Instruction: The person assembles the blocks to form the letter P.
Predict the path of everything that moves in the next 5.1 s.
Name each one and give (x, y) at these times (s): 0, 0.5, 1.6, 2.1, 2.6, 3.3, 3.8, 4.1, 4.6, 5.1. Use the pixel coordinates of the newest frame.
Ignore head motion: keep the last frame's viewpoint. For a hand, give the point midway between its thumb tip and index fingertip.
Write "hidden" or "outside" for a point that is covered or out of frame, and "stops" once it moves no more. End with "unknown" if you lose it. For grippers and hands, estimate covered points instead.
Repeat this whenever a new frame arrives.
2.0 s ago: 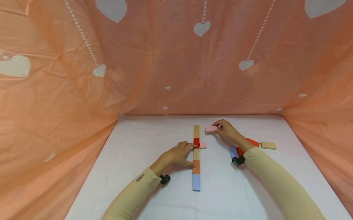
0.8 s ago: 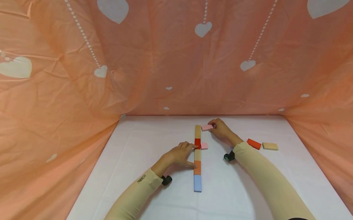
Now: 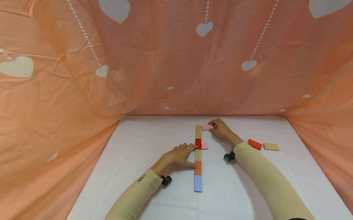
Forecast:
light blue block: (232, 149) (232, 149) (232, 149) (232, 149) (234, 152) (231, 151) (227, 145) (225, 140) (222, 132) (220, 129)
right hand: (207, 128) (206, 127) (225, 137) (230, 149) (233, 156) (231, 156) (227, 148) (224, 141) (221, 132) (219, 130)

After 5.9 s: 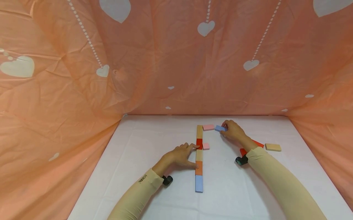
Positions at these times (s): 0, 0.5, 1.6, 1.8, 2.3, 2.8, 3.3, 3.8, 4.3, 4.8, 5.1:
red block: (243, 152) (243, 152) (243, 152) (243, 152) (243, 152) (245, 155) (245, 155) (241, 153) (235, 146) (232, 142) (231, 140)
right hand: (220, 130) (219, 130) (227, 133) (230, 138) (239, 149) (241, 156) (243, 158) (239, 155) (233, 148) (229, 144) (228, 142)

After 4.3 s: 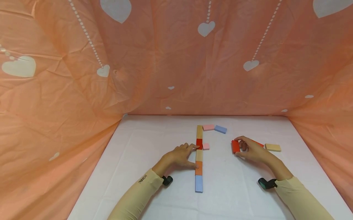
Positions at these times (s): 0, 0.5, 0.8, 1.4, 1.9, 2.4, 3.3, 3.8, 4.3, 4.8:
red block: (236, 146) (232, 142) (231, 141) (230, 139) stops
right hand: (233, 148) (229, 144) (228, 142) (227, 140) (226, 139) (226, 139) (226, 138) (222, 142) (211, 147) (206, 147)

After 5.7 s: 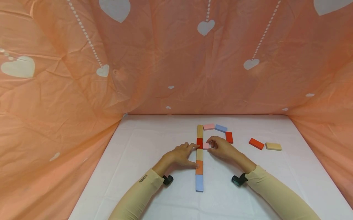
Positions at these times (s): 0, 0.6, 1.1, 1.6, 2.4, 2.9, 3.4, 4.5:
red block: (256, 144) (256, 144) (256, 144) (256, 144) (256, 144) (257, 143) (257, 143) (242, 143)
right hand: (206, 148) (205, 147) (208, 147) (220, 147) (246, 142) (252, 143) (254, 145) (238, 145)

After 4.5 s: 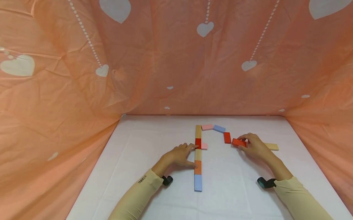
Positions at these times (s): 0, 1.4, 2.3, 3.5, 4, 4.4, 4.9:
red block: (239, 143) (218, 147) (215, 147) stops
right hand: (236, 145) (215, 148) (212, 148) (216, 146) (232, 145) (247, 143) (261, 145)

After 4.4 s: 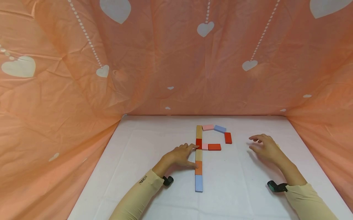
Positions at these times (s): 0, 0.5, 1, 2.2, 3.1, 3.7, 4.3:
natural wood block: (271, 146) (271, 146) (272, 146) (261, 144) (236, 146) (228, 146) (228, 146)
right hand: (248, 143) (262, 145) (267, 147) (256, 145) (233, 147) (225, 147) (224, 148)

